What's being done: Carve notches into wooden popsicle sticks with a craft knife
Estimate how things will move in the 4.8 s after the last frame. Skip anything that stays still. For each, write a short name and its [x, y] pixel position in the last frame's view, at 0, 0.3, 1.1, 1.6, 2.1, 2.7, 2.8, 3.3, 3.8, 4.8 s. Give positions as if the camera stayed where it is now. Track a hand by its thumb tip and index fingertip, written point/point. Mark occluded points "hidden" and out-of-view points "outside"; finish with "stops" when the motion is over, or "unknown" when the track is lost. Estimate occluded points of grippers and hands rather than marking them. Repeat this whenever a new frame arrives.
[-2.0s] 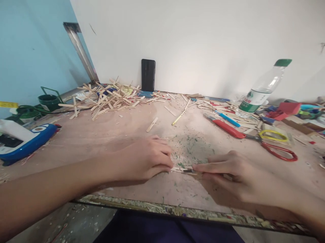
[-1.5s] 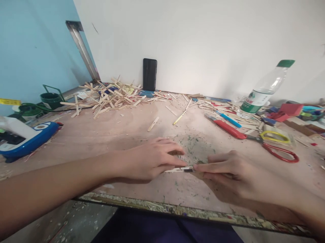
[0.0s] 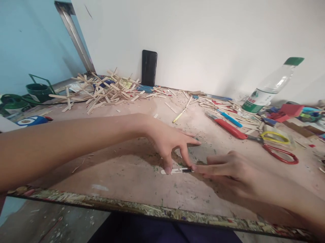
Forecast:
notched wooden popsicle stick: [176, 171] [175, 171] [175, 171] [176, 171] [175, 172] [175, 171] [176, 171] [174, 172] [177, 170] [178, 155]
slim dark craft knife: [190, 171] [189, 171] [189, 170] [189, 170] [189, 171] [188, 171] [188, 171] [185, 171] [193, 171] [187, 158]
left hand: [166, 171]/[192, 169] [167, 173]/[192, 170] [163, 169]/[199, 142] [163, 166]/[198, 142] [163, 167]/[198, 142] [163, 167]/[198, 142] [163, 167]/[198, 142] [164, 169]/[198, 142] [168, 174]/[198, 143] [169, 157]/[165, 162]
right hand: [207, 174]/[186, 176] [205, 174]/[185, 175] [202, 173]/[185, 175] [201, 173]/[185, 175] [202, 174]/[186, 177] [207, 174]/[183, 174] [207, 174]/[183, 174] [204, 175]/[187, 177] [208, 173]/[191, 176] [201, 169]/[188, 159]

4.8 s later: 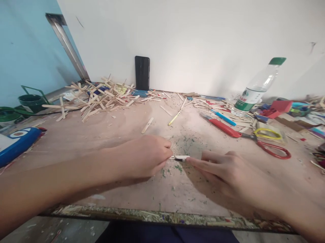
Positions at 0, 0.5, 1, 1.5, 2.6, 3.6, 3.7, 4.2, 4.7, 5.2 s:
notched wooden popsicle stick: [175, 157] [174, 157] [179, 164] [183, 163] stops
slim dark craft knife: [183, 159] [183, 160] [191, 158] [188, 160] [187, 160] [186, 160] [186, 160] [184, 160] [186, 161] [186, 161]
left hand: [166, 160]/[162, 165] [167, 158]/[161, 165] [170, 151]/[173, 161] [168, 153]/[166, 166] [167, 153]/[163, 166] stops
right hand: [197, 170]/[184, 161] [201, 168]/[186, 161] [205, 162]/[190, 160] [202, 166]/[188, 165] [197, 164]/[185, 164] [198, 163]/[185, 164] [197, 163]/[184, 164] [195, 164]/[182, 162] [196, 164]/[185, 162] [196, 167]/[184, 163]

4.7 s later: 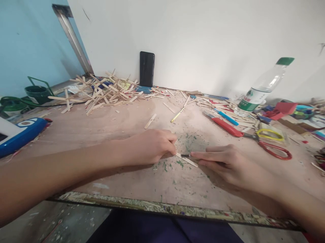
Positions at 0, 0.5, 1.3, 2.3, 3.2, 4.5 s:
notched wooden popsicle stick: [185, 159] [185, 159] [182, 162] [181, 157] [179, 149] [188, 123]
slim dark craft knife: [189, 156] [189, 157] [198, 141] [205, 138] [205, 138] hidden
left hand: [168, 148]/[165, 161] [167, 149]/[164, 162] [169, 151]/[167, 159] [182, 155]/[181, 158] [179, 148]/[175, 152] [155, 129]/[152, 124]
right hand: [198, 160]/[187, 158] [198, 163]/[186, 159] [206, 146]/[194, 145] [193, 159]/[189, 162] [185, 159]/[189, 163] [194, 128]/[191, 131]

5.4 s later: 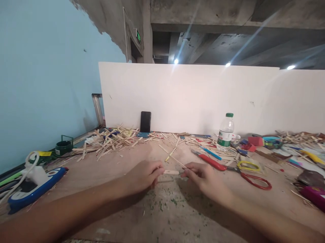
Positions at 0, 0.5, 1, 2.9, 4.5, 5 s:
notched wooden popsicle stick: [178, 163] [180, 164] hidden [172, 171] stops
slotted wooden popsicle stick: [169, 172] [172, 172] [174, 174] [167, 192] stops
left hand: [167, 171]/[160, 180] [171, 177]/[164, 182] [174, 176]/[167, 184] [159, 152]/[160, 147] unknown

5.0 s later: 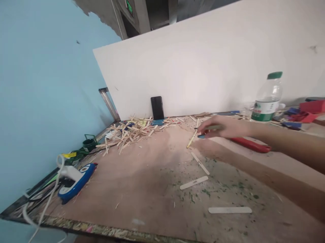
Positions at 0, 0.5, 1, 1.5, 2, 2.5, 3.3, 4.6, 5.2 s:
plain wooden popsicle stick: [230, 210] [230, 210] [230, 210] [230, 210] [230, 210] [230, 210] [230, 210] [230, 210] [213, 191]
olive-brown pen: [213, 129] [228, 154] [239, 152] [239, 153] [237, 155] [235, 154] [241, 148] [246, 140] [238, 169]
small blue and black sharpener: [203, 136] [216, 173] [218, 173] [219, 174] [219, 174] [219, 174] [223, 177] hidden hidden
right hand: [197, 137]/[195, 135] [216, 162]/[207, 158] [218, 144]/[239, 162] [214, 148]/[239, 166] [220, 147]/[242, 166] [219, 142]/[237, 164] [219, 140]/[236, 160] [224, 131]/[239, 150] [221, 181]/[215, 178]

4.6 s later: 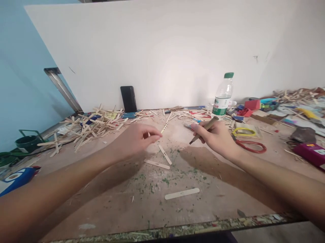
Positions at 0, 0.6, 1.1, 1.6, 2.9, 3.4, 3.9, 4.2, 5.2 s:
plain wooden popsicle stick: [182, 194] [175, 178] [173, 173] stops
olive-brown pen: [204, 130] [195, 156] [192, 157] [190, 158] [191, 159] [192, 158] [190, 157] [189, 157] [192, 161]
left hand: [161, 136]/[163, 141] [165, 176]/[165, 186] [166, 174]/[166, 180] stops
right hand: [187, 122]/[199, 140] [179, 168]/[177, 166] unknown

